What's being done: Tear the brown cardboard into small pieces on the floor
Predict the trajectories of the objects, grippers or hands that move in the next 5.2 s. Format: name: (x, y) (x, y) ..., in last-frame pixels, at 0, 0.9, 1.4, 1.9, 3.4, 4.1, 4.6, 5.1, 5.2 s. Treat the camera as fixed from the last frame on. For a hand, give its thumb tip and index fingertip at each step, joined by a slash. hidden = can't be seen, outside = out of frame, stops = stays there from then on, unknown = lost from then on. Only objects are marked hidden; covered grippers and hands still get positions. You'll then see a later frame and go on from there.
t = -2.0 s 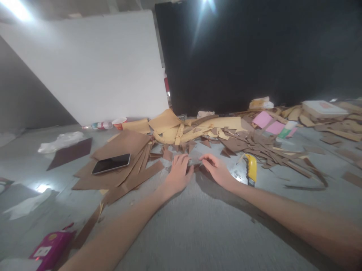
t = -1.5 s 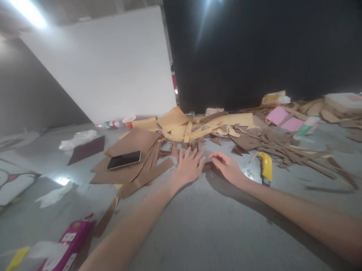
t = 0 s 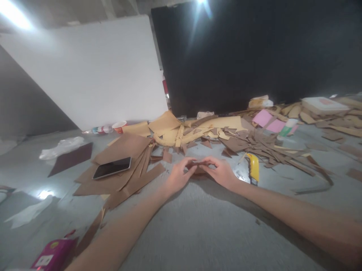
jagged brown cardboard scrap: (199, 175) (199, 183) stops
left hand: (195, 167)/(197, 162) (194, 165)/(190, 170) (193, 165)/(194, 167) (188, 163)/(191, 158) (192, 161)/(195, 165) (197, 166)/(192, 171) (197, 167)/(194, 172) (195, 165)/(190, 170) (195, 165)/(191, 171)
right hand: (201, 165)/(200, 165) (201, 164)/(204, 172) (201, 165)/(205, 170) (203, 160)/(201, 154) (200, 167)/(199, 169) (201, 162)/(205, 172) (199, 164)/(199, 163) (199, 167)/(208, 175) (199, 167)/(209, 174)

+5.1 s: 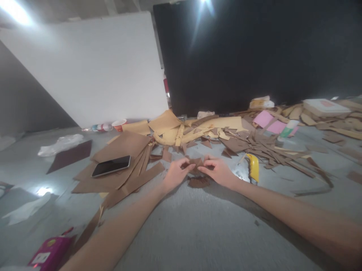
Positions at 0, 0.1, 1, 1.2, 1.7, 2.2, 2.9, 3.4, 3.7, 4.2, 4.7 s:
left hand: (195, 164)/(190, 170) (195, 165)/(191, 170) (195, 164)/(191, 168) (194, 163)/(191, 169) (194, 163)/(192, 166) (193, 163)/(192, 166) (190, 159)/(189, 160) (195, 164)/(197, 159) (194, 163)/(194, 160) (196, 165)/(196, 164) (196, 167)/(197, 166)
right hand: (199, 167)/(207, 174) (199, 166)/(209, 174) (199, 165)/(204, 172) (201, 163)/(205, 171) (199, 166)/(200, 170) (200, 166)/(200, 169) (205, 158)/(208, 163) (201, 167)/(200, 161) (203, 169)/(195, 168) (198, 167)/(199, 173) (199, 166)/(201, 163)

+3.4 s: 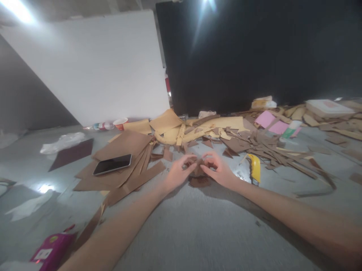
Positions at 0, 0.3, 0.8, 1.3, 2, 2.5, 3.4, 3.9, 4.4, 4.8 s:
left hand: (196, 164)/(198, 158) (195, 162)/(195, 160) (197, 165)/(197, 164) (197, 167)/(198, 166) (199, 169)/(196, 172) (198, 169)/(194, 174) (199, 171)/(195, 173) (199, 169)/(195, 174) stops
right hand: (202, 166)/(201, 160) (204, 169)/(196, 168) (199, 167)/(200, 172) (200, 165)/(202, 162) (200, 165)/(201, 164) (199, 164)/(201, 166) (199, 164)/(201, 166) (200, 165)/(200, 169) (200, 165)/(201, 174) (200, 164)/(201, 173)

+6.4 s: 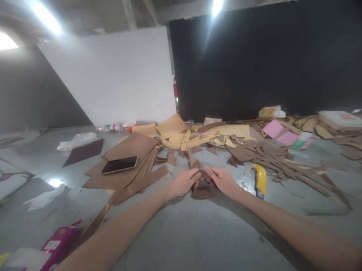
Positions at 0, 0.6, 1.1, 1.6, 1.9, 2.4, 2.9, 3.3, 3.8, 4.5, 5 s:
small brown cardboard piece: (203, 175) (204, 176) (202, 167) (204, 169) (206, 170) (205, 169) (205, 169) (206, 173) stops
left hand: (201, 173)/(197, 183) (200, 175)/(197, 184) (201, 174)/(199, 178) (197, 175)/(205, 170) (199, 179)/(208, 174) (198, 178)/(206, 173) (198, 178)/(205, 173) (198, 178)/(205, 173) (199, 179)/(205, 174) stops
right hand: (205, 167)/(212, 182) (202, 176)/(209, 187) (208, 166)/(213, 176) (206, 170)/(213, 177) (206, 169)/(212, 175) (207, 169)/(206, 168) (208, 170)/(207, 170) (212, 172)/(204, 169) (212, 173)/(207, 173) (212, 175)/(208, 175) (210, 176)/(207, 177)

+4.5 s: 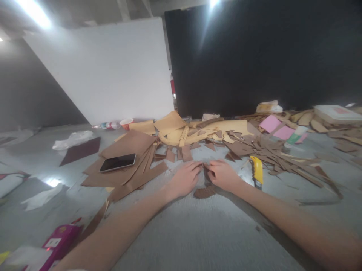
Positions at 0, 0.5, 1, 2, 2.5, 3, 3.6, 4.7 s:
right hand: (210, 170)/(206, 170) (209, 172)/(206, 172) (209, 173)/(210, 176) (203, 173)/(205, 170) (205, 169)/(206, 172) (206, 166)/(208, 169) (207, 165)/(209, 168) (208, 165)/(211, 172)

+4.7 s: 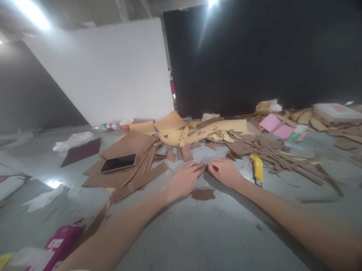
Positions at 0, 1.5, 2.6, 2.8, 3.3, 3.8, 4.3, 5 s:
left hand: (197, 176)/(208, 169) (201, 169)/(201, 172) (198, 176)/(204, 172) (199, 177)/(205, 173) (200, 174)/(206, 172) (200, 175)/(206, 173) (200, 176)/(208, 172) (200, 177)/(206, 175)
right hand: (208, 165)/(211, 171) (204, 171)/(205, 171) (208, 172)/(208, 172) (207, 172)/(209, 174) (205, 166)/(206, 170) (204, 164)/(209, 169) (205, 165)/(210, 170) (211, 165)/(214, 177)

